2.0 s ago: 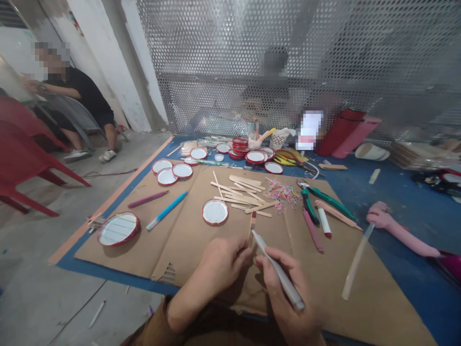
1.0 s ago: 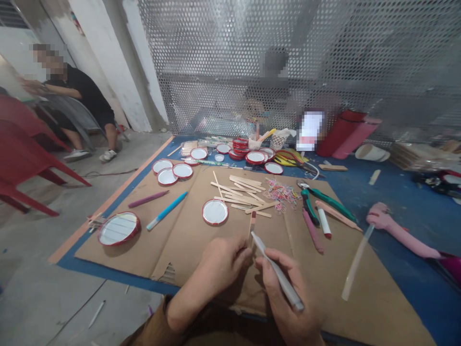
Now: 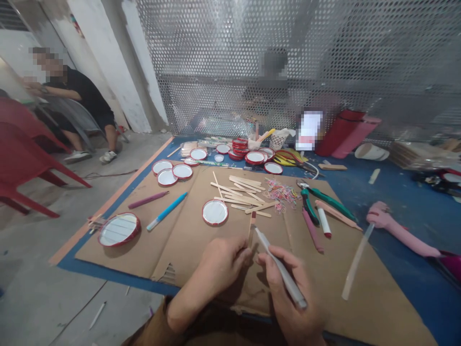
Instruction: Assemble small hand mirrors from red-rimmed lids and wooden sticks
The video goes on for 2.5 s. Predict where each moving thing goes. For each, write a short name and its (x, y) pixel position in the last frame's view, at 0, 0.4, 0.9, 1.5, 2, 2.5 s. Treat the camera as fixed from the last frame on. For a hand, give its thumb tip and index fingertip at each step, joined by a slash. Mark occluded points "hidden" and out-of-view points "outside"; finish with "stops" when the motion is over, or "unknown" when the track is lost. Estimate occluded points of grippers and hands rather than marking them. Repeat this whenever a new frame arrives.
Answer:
light gray marker pen: (281, 268) (280, 268) (281, 269) (278, 267) (279, 268) (282, 278)
right hand: (266, 262)/(267, 251) (265, 261)/(265, 250) (266, 263)/(267, 250) (267, 263)/(267, 251) (266, 263)/(265, 250) (270, 275)/(264, 260)

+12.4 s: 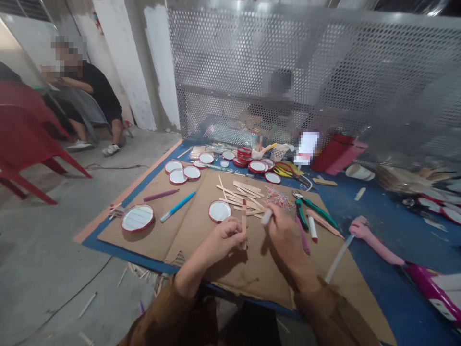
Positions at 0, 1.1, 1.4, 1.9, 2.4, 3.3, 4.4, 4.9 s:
wooden stick with red tip: (244, 224) (254, 234) (254, 233) (255, 234) (255, 234) (250, 239) hidden hidden
light gray marker pen: (269, 214) (281, 265) (278, 262) (280, 261) (279, 261) (327, 273) (249, 241) (256, 224)
left hand: (250, 235)/(243, 245) (250, 249)/(246, 259) (250, 250)/(245, 259) (251, 251)/(246, 258) (250, 251)/(246, 260) (248, 239)/(249, 244) (271, 221)/(261, 221) unknown
right hand: (268, 215)/(263, 205) (266, 245)/(263, 242) (262, 243)/(261, 239) (264, 243)/(263, 238) (264, 243)/(263, 239) (295, 242)/(287, 246) (237, 234)/(233, 218) (245, 212)/(241, 194)

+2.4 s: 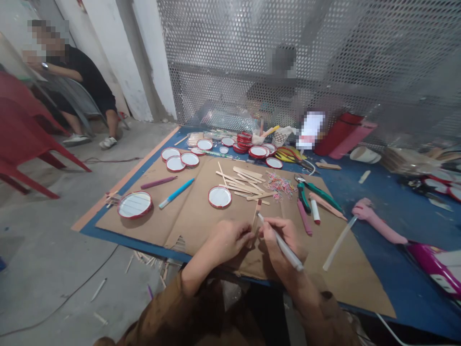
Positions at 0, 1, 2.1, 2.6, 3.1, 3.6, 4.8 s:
wooden stick with red tip: (256, 218) (251, 224) hidden hidden hidden (263, 193) (267, 192)
light gray marker pen: (281, 242) (334, 251) (250, 225) (257, 207) (285, 201) (308, 203) (297, 204)
left hand: (251, 234)/(247, 243) (249, 223)/(250, 228) (273, 204)/(263, 205) unknown
right hand: (265, 225)/(264, 222) (299, 220)/(291, 225) (237, 218)/(233, 202) (245, 195)/(241, 177) (269, 190)/(261, 180) (290, 187)/(289, 194) (282, 192)/(277, 195)

